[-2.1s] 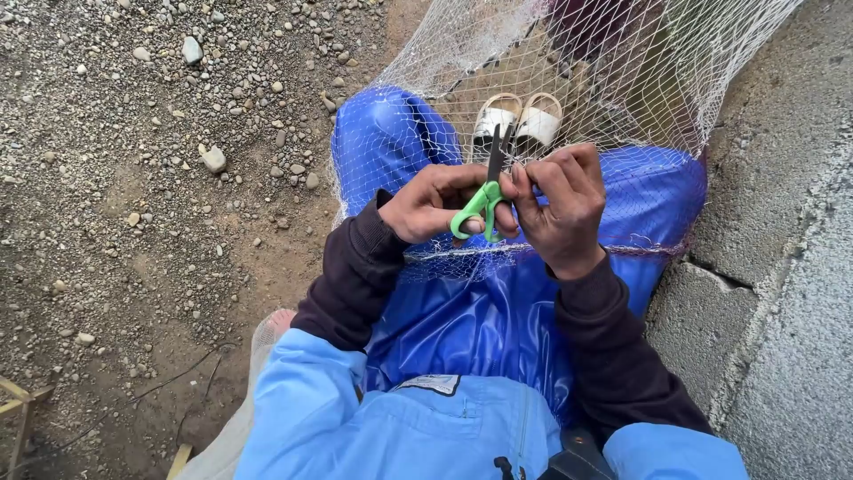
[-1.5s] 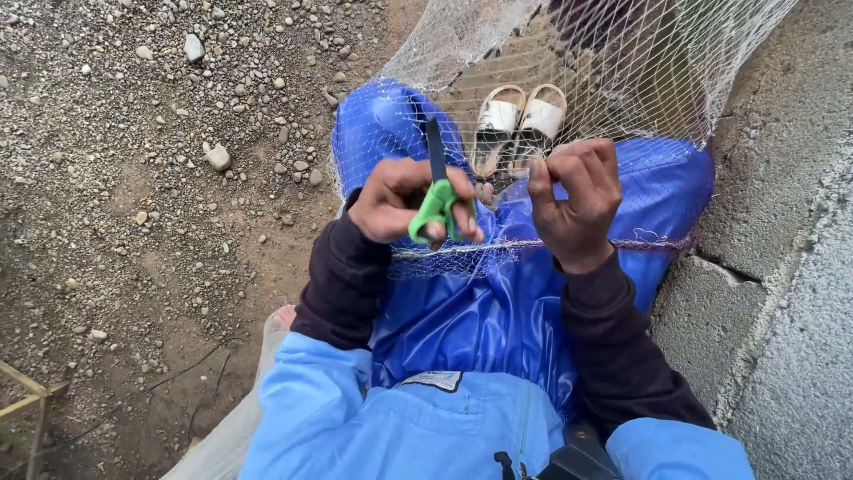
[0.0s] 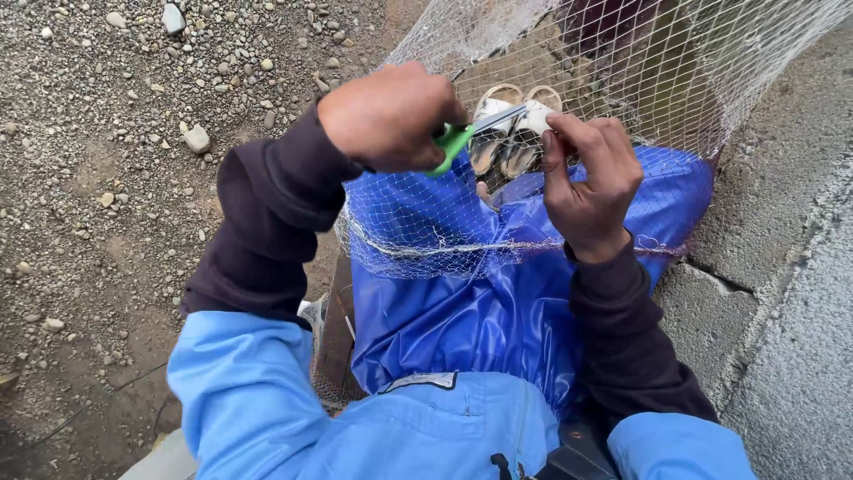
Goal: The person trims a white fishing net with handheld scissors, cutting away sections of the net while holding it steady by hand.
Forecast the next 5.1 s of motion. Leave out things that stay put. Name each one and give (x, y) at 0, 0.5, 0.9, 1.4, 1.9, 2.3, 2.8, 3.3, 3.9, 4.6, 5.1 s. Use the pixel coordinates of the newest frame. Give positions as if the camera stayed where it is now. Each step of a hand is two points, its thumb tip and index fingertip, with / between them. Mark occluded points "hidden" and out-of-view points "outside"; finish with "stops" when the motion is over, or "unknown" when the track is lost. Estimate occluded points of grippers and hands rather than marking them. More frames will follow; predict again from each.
green-handled scissors: (467, 132) (467, 137) (476, 123) (484, 115) (482, 127) (471, 128) (484, 183) (495, 179) (510, 173) (516, 172) (518, 171)
white fishing net: (557, 113) (573, 107) (577, 105) (577, 106) (577, 108) (572, 111) stops
left hand: (426, 150)/(440, 145) (420, 156)/(468, 130) (439, 140)/(459, 131) (444, 127)/(475, 116) (443, 135)/(482, 119) (433, 149)/(464, 127) (463, 214)/(490, 175) (473, 203)/(511, 166) (488, 199)/(523, 160) (482, 194)/(529, 161) (480, 188)/(525, 158)
right hand: (547, 131)/(552, 119) (547, 136)/(553, 129) (540, 127)/(542, 110) (540, 124)/(546, 100) (537, 120)/(543, 109) (543, 126)/(546, 126) (534, 153)/(535, 149) (537, 158)/(544, 158) (543, 160)/(549, 160) stops

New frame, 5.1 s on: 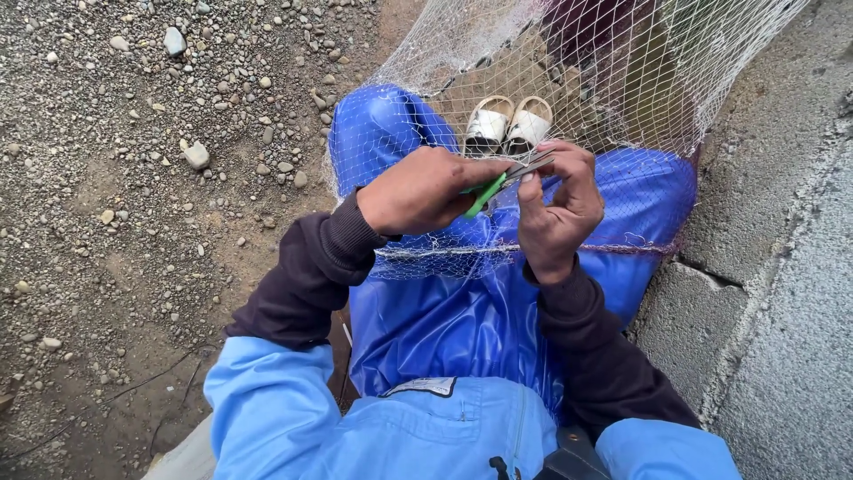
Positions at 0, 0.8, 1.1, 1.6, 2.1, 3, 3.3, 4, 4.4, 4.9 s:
green-handled scissors: (503, 177) (494, 193) (484, 196) (489, 187) (489, 192) (494, 196) (499, 198) (498, 183) (520, 162) (497, 135)
white fishing net: (546, 117) (550, 117) (546, 115) (551, 116) (560, 119) (571, 120) (576, 127) stops
left hand: (465, 195)/(509, 165) (476, 219)/(512, 182) (471, 238)/(503, 193) (486, 229)/(508, 180) (487, 234)/(508, 188) (493, 238)/(515, 192) (498, 235)/(520, 190) (520, 203)/(519, 159) (535, 177)/(533, 138) (528, 172)/(510, 120)
right hand: (530, 168)/(534, 165) (590, 177)/(593, 179) (810, 180)/(786, 202) (537, 154)/(541, 148) (533, 132)/(542, 112) (547, 139)/(548, 138) (570, 150)/(567, 146) (550, 177)/(547, 172) (545, 174)/(541, 174) (534, 172)/(541, 166)

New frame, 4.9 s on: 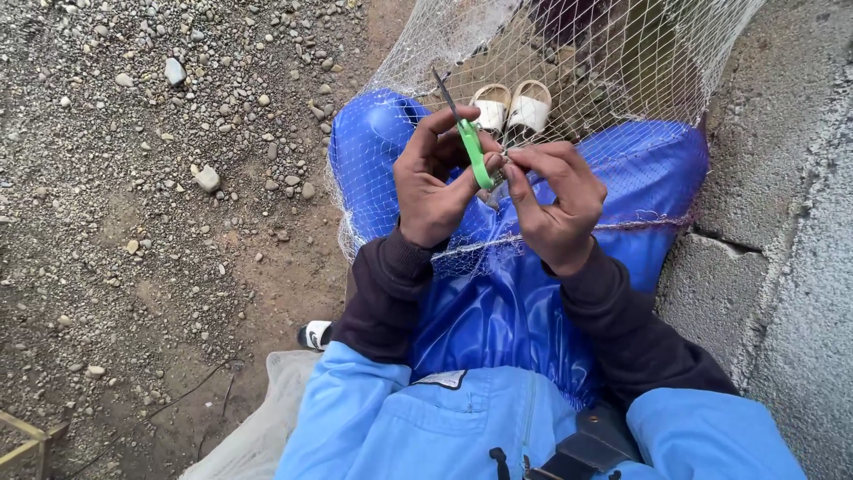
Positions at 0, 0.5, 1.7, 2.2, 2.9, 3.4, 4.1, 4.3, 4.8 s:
green-handled scissors: (464, 127) (470, 135) (503, 137) (486, 141) (466, 145) (457, 155) (483, 172) (486, 172) (492, 157)
white fishing net: (545, 109) (542, 110) (541, 108) (537, 110) (539, 109) (537, 105) (523, 100) stops
left hand: (501, 160)/(474, 110) (508, 164)/(482, 116) (511, 145)/(508, 115) (506, 145)/(494, 119) (491, 152)/(474, 123) (490, 183)/(473, 135) (493, 216)/(500, 162) (492, 215)/(506, 163) (498, 198)/(511, 148)
right hand: (507, 159)/(512, 152) (509, 147)/(510, 144) (526, 137)/(523, 137) (515, 149)/(516, 144) (532, 136)/(530, 131) (527, 118)/(513, 108) (486, 77)/(490, 87) (498, 73)/(501, 88) (498, 76)/(500, 88)

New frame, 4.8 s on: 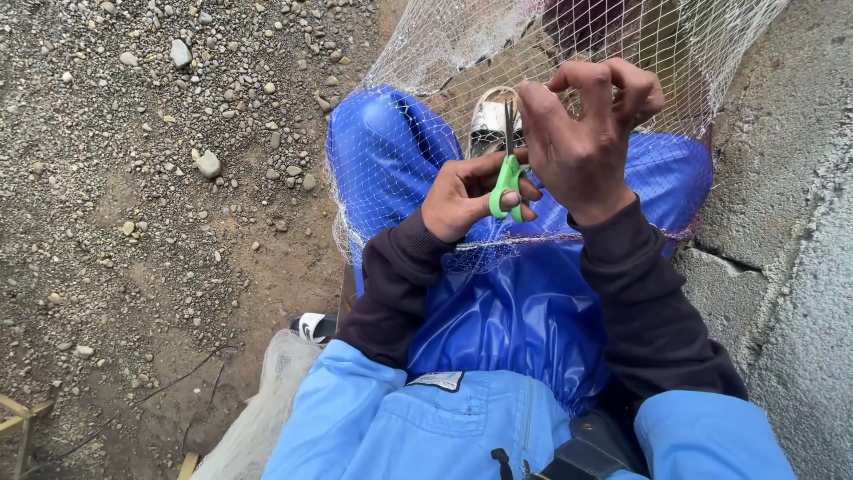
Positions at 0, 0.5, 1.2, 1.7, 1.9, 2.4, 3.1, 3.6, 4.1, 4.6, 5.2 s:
left hand: (515, 200)/(529, 152) (508, 199)/(527, 150) (506, 204)/(528, 159) (517, 204)/(529, 150) (516, 207)/(533, 156) (508, 212)/(532, 169) (512, 203)/(532, 163) (515, 207)/(535, 169) stops
right hand: (523, 81)/(525, 92) (521, 85)/(522, 97) (527, 80)/(530, 105) (514, 92)/(528, 113) (520, 94)/(529, 114) (521, 96)/(529, 112) (523, 99)/(530, 114) (529, 106)/(529, 119) (526, 104)/(529, 118) (525, 117)/(525, 125) (522, 118)/(527, 126)

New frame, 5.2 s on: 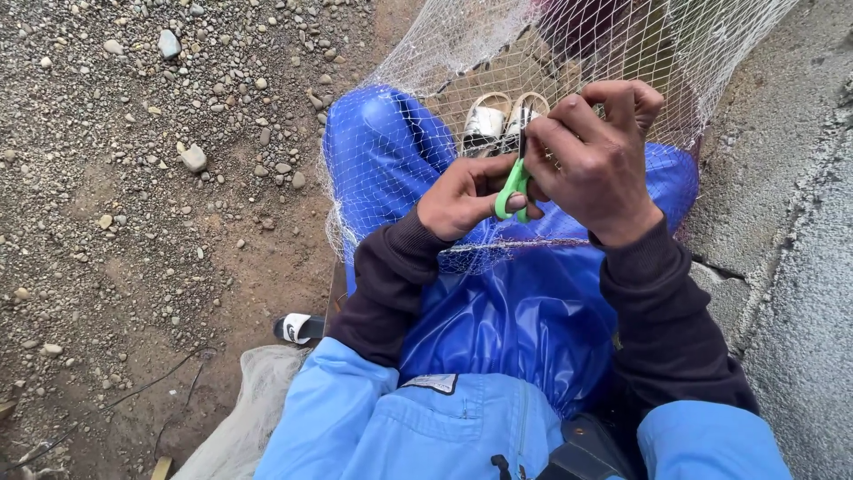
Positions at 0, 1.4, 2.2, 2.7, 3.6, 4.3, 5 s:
green-handled scissors: (520, 163) (523, 167) (521, 167) (523, 165) (521, 162) (506, 205) (497, 207)
left hand: (524, 207)/(543, 179) (527, 213)/(544, 169) (528, 214)/(545, 167) (527, 212)/(545, 165) (528, 205)/(546, 168) (519, 245)/(524, 182) (519, 242)/(515, 186)
right hand: (529, 125)/(534, 133) (530, 122)/(535, 131) (528, 122)/(536, 130) (530, 125)/(537, 132) (523, 127)/(532, 132) (530, 99)/(536, 110) (510, 94)/(525, 108)

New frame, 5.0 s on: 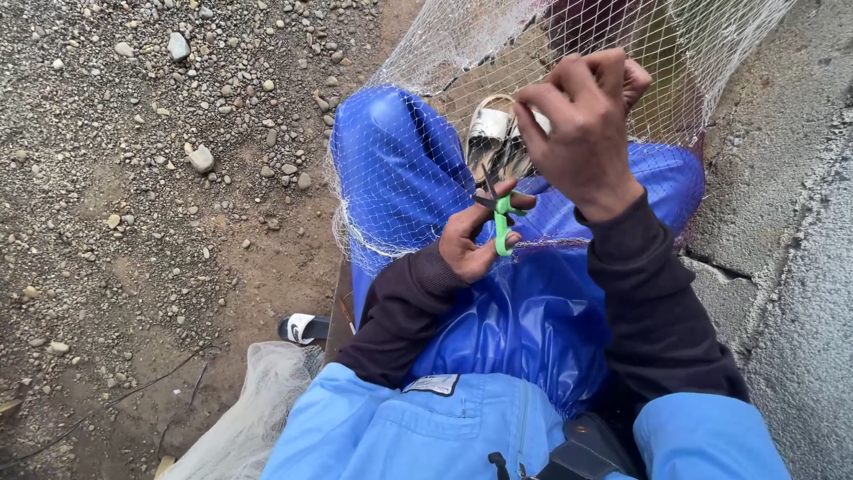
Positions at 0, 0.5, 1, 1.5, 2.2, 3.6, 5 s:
green-handled scissors: (498, 205) (483, 191) (485, 193) (482, 192) (482, 191) (501, 194) (511, 162)
left hand: (520, 240)/(516, 184) (509, 224)/(492, 167) (511, 223)/(495, 167) (509, 224)/(490, 167) (510, 222)/(490, 167) (510, 234)/(520, 179) (521, 204)/(530, 147)
right hand: (511, 91)/(526, 106) (570, 75)/(569, 92) (515, 97)/(528, 110) (543, 114)/(549, 122) (613, 90)/(627, 123) (518, 99)/(515, 103) (532, 120)/(526, 122)

